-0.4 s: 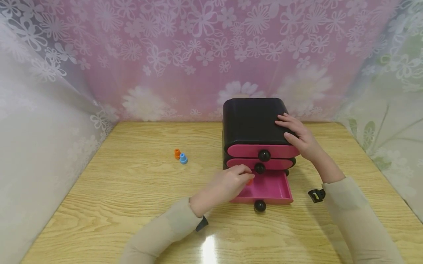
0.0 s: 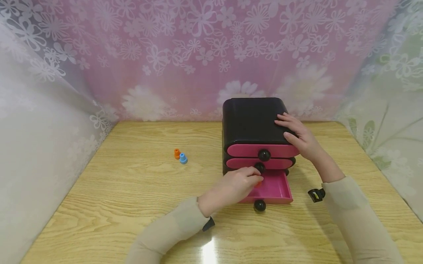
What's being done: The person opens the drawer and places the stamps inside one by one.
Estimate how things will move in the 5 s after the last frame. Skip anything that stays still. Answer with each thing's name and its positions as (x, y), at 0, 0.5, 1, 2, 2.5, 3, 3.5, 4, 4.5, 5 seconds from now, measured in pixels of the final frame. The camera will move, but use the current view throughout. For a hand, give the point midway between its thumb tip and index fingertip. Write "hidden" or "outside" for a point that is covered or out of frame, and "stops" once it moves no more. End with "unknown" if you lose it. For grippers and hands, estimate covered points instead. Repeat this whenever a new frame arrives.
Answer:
red stamp: (259, 183) (268, 186) (272, 189) hidden hidden hidden hidden hidden hidden hidden
left hand: (265, 182) (273, 184) (277, 186) (278, 191) (280, 192) stops

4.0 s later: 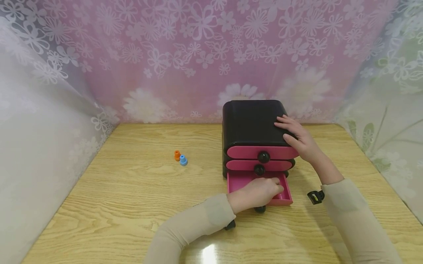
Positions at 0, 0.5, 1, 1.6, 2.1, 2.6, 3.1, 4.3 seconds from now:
left hand: (282, 193) (282, 192) (281, 191) (268, 190) (254, 185) (236, 183) (216, 177) (191, 157)

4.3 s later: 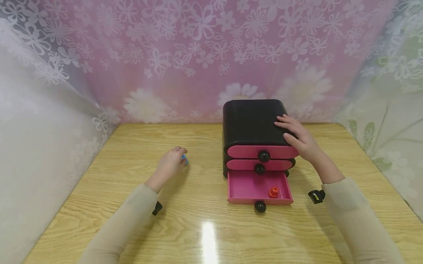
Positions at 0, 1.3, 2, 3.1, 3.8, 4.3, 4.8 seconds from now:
blue stamp: (184, 159) (185, 162) (190, 163) (220, 176) (245, 180) (254, 183) (256, 188)
left hand: (191, 157) (190, 159) (196, 163) (226, 176) (250, 180) (259, 182) (260, 185)

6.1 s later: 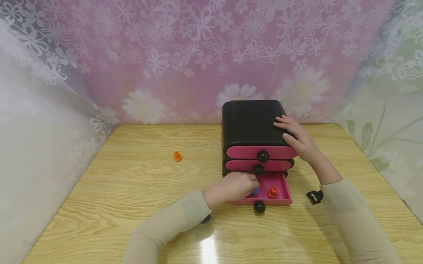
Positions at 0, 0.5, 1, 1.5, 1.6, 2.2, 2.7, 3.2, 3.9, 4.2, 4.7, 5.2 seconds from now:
left hand: (259, 189) (252, 185) (226, 176) (201, 166) (198, 163) (186, 153) (185, 151) (186, 152) (185, 154) (185, 156) (183, 156) (187, 153)

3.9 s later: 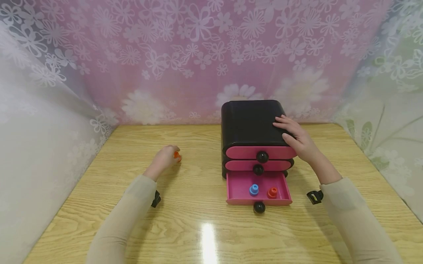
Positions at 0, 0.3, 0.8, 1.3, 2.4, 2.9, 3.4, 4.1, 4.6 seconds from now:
orange stamp: (177, 155) (177, 157) (177, 158) (180, 155) (201, 164) (213, 171) (227, 178) (241, 184) (240, 185)
left hand: (185, 155) (185, 156) (183, 156) (186, 153) (207, 162) (219, 169) (233, 176) (247, 182) (245, 184)

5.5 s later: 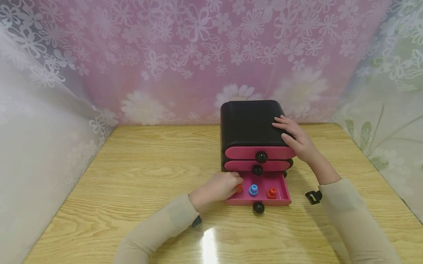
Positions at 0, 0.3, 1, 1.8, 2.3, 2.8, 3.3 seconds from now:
left hand: (243, 188) (243, 189) (261, 201) (266, 220) (265, 215) (263, 213) (261, 200)

